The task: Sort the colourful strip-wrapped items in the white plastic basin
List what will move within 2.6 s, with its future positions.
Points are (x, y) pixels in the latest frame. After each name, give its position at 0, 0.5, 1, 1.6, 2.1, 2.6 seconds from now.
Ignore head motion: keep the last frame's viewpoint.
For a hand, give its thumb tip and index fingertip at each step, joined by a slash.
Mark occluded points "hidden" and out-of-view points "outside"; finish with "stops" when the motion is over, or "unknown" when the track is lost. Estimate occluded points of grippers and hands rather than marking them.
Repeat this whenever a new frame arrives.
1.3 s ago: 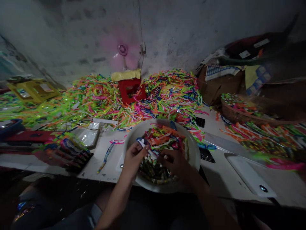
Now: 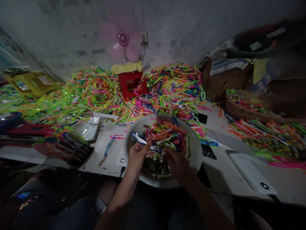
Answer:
blue and white strip-wrapped item: (146, 143) (145, 143) (133, 145) (122, 140) (117, 151) (117, 151)
orange and white strip-wrapped item: hidden hidden hidden hidden (152, 129) (142, 142)
left hand: (152, 142)/(151, 139) (153, 143)/(152, 140) (138, 145)/(139, 140) (130, 135)/(132, 130) (151, 136)/(155, 134) (112, 147)/(116, 148)
right hand: (165, 154)/(161, 155) (163, 154)/(160, 152) (156, 160)/(154, 156) (167, 161)/(161, 160) (162, 150)/(162, 147) (160, 157)/(161, 154)

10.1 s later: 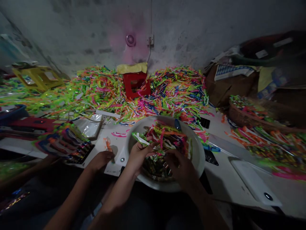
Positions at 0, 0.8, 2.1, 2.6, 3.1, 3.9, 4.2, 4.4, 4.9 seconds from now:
green and white strip-wrapped item: (146, 142) (145, 150) (114, 151) stops
pink and white strip-wrapped item: hidden hidden hidden (154, 140) (158, 150) (160, 148) (153, 146) (149, 144) (148, 146)
left hand: (116, 158)/(113, 159) (152, 148)/(149, 153) unknown
right hand: (166, 158)/(165, 155) (164, 161)/(160, 159) (165, 168)/(163, 163) (168, 168)/(167, 162) (171, 156)/(169, 151) (172, 158)/(173, 158) (178, 153)/(173, 153) (174, 154)/(175, 157) (169, 155)/(169, 153)

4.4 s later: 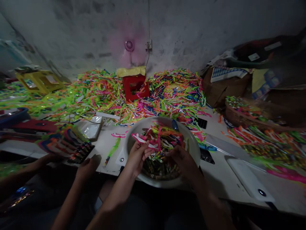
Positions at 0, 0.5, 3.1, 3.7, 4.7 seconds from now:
pink and white strip-wrapped item: (146, 142) (145, 144) (117, 148) stops
pink and white strip-wrapped item: hidden hidden (150, 133) (151, 142) (144, 146)
left hand: (93, 154)/(98, 156) (106, 152)/(108, 152) (150, 136)/(152, 132) (155, 146)/(156, 142) (152, 146)/(149, 140)
right hand: (169, 151)/(171, 155) (166, 153)/(165, 151) (168, 144)/(167, 141) (170, 144)/(167, 145) (162, 160)/(160, 155)

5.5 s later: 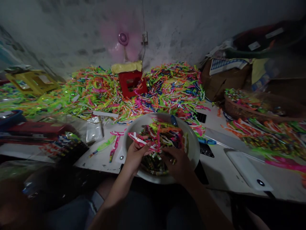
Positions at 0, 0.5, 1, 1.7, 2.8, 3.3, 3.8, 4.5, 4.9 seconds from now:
pink and white strip-wrapped item: (144, 144) (146, 143) (148, 142) (154, 139) (118, 145) stops
left hand: (151, 143)/(148, 137) (156, 147)/(157, 142) (142, 137)/(146, 136) (157, 145)/(159, 141) (108, 143)/(107, 140) (146, 128)/(146, 129) (152, 134)/(153, 133) (152, 142)/(150, 137) (153, 143)/(150, 138)
right hand: (162, 155)/(160, 150) (161, 155)/(160, 155) (162, 154)/(160, 154) (164, 152)/(163, 157) (159, 170)/(159, 166) (157, 167)/(158, 164) (163, 173)/(160, 172) (167, 153)/(165, 150) (161, 158)/(160, 154)

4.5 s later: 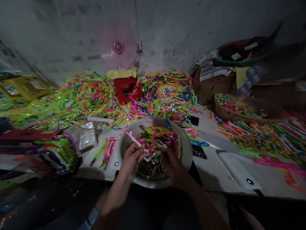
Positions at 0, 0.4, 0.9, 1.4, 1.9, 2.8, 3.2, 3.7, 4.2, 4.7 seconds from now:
pink and white strip-wrapped item: (138, 143) (139, 146) (139, 146) (135, 146) (104, 142) (112, 151) stops
pink and white strip-wrapped item: hidden hidden hidden hidden hidden (145, 133) (151, 154) (141, 145) stops
left hand: (146, 146)/(144, 141) (148, 147)/(144, 143) (149, 147)/(145, 143) (146, 148)/(144, 141) (105, 143)/(103, 140) (147, 140)/(148, 141) (152, 160)/(154, 160) (144, 147)/(146, 147) (145, 145)/(142, 139) (147, 147)/(144, 140)
right hand: (161, 157)/(159, 154) (156, 162)/(154, 158) (155, 162)/(153, 156) (151, 157)/(151, 159) (150, 175)/(156, 176) (155, 160)/(151, 157) (160, 144)/(160, 139) (157, 148)/(160, 149) (159, 157)/(158, 157) (157, 158)/(155, 157)

